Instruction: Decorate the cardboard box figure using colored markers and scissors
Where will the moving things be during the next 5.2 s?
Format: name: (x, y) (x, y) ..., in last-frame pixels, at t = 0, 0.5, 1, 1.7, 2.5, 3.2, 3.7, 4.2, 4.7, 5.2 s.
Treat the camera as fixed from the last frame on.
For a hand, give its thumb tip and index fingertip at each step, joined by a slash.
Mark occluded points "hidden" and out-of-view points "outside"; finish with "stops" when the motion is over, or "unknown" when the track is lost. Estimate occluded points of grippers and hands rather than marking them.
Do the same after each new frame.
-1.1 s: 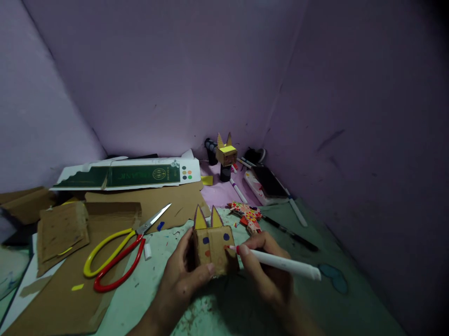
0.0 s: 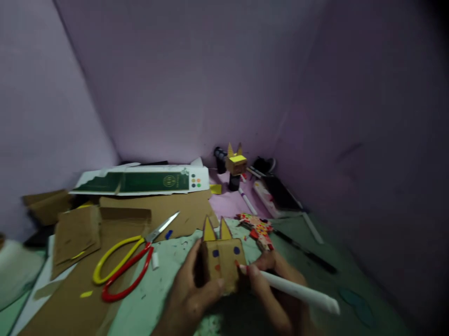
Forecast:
white marker with red tip: (288, 287) (312, 288) (312, 272) (319, 276) (287, 274) (293, 287) (287, 291) (286, 292) stops
right hand: (251, 261)/(254, 285) (270, 256)/(265, 271) (275, 249)/(273, 270) (280, 246)/(266, 254) (249, 258)/(248, 271) (251, 265)/(251, 270) (245, 270)/(245, 288) stops

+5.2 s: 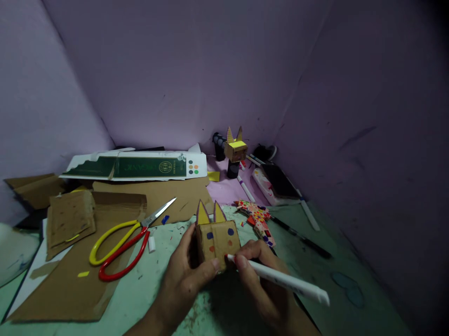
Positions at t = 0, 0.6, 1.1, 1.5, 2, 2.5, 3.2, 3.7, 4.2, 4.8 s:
white marker with red tip: (278, 277) (278, 278) (278, 277) (278, 276) (296, 264) (284, 273) (279, 274) (277, 272) stops
right hand: (237, 257)/(237, 269) (237, 256)/(237, 271) (238, 257)/(237, 272) (238, 257)/(238, 271) (253, 240)/(254, 255) (242, 252)/(242, 267) (236, 255)/(238, 268) stops

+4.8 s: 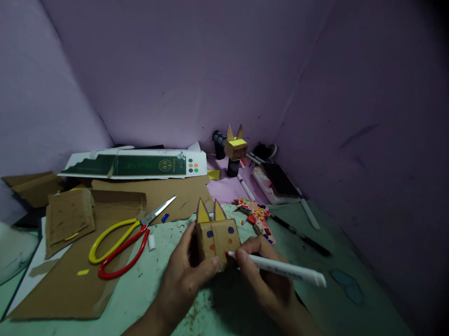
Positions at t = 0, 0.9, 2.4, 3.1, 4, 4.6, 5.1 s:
white marker with red tip: (276, 267) (275, 267) (276, 278) (279, 274) (274, 274) (284, 279) (275, 281)

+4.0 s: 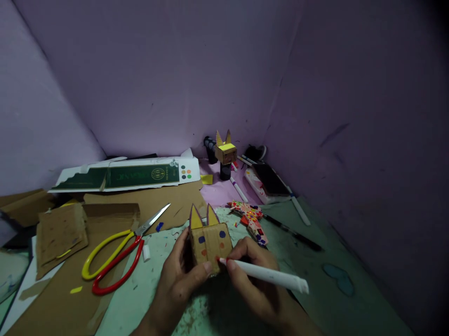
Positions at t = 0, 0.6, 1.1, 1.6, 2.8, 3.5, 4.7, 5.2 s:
white marker with red tip: (264, 273) (273, 277) (265, 280) (268, 285) (274, 268) (271, 268) (282, 276) (243, 298)
left hand: (212, 257)/(196, 224) (212, 258)/(196, 225) (212, 258)/(197, 223) (212, 259)/(197, 224) (212, 259)/(196, 225) (212, 259)/(197, 226) (210, 260)/(195, 225) (217, 268)/(194, 230)
right hand: (228, 261)/(232, 272) (231, 258)/(236, 272) (227, 263)/(229, 273) (227, 262)/(231, 274) (235, 249)/(238, 262) (232, 250)/(236, 262) (251, 243)/(245, 233) (225, 261)/(218, 268)

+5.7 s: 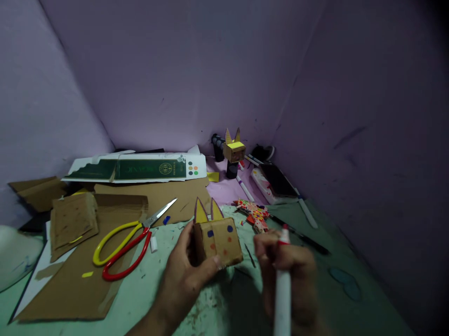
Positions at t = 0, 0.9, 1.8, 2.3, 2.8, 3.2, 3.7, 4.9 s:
white marker with red tip: (283, 285) (268, 268) (268, 272) (268, 272) (266, 275) (267, 274) (268, 272) (267, 270)
right hand: (270, 250)/(283, 266) (229, 255)/(224, 253) (231, 258)/(223, 261) (231, 258)/(224, 259) (228, 263)/(220, 260) (228, 264)/(222, 267) (230, 260)/(223, 259) (233, 256)/(227, 256)

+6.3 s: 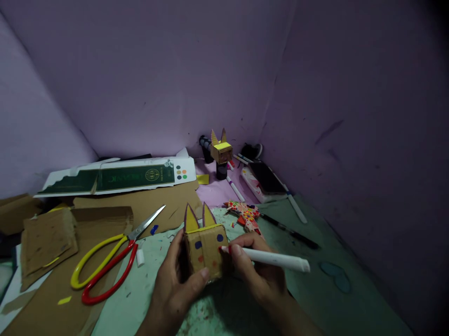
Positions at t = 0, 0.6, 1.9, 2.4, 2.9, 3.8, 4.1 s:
white marker with red tip: (267, 258) (268, 256) (266, 258) (267, 257) (269, 260) (272, 268) (264, 263)

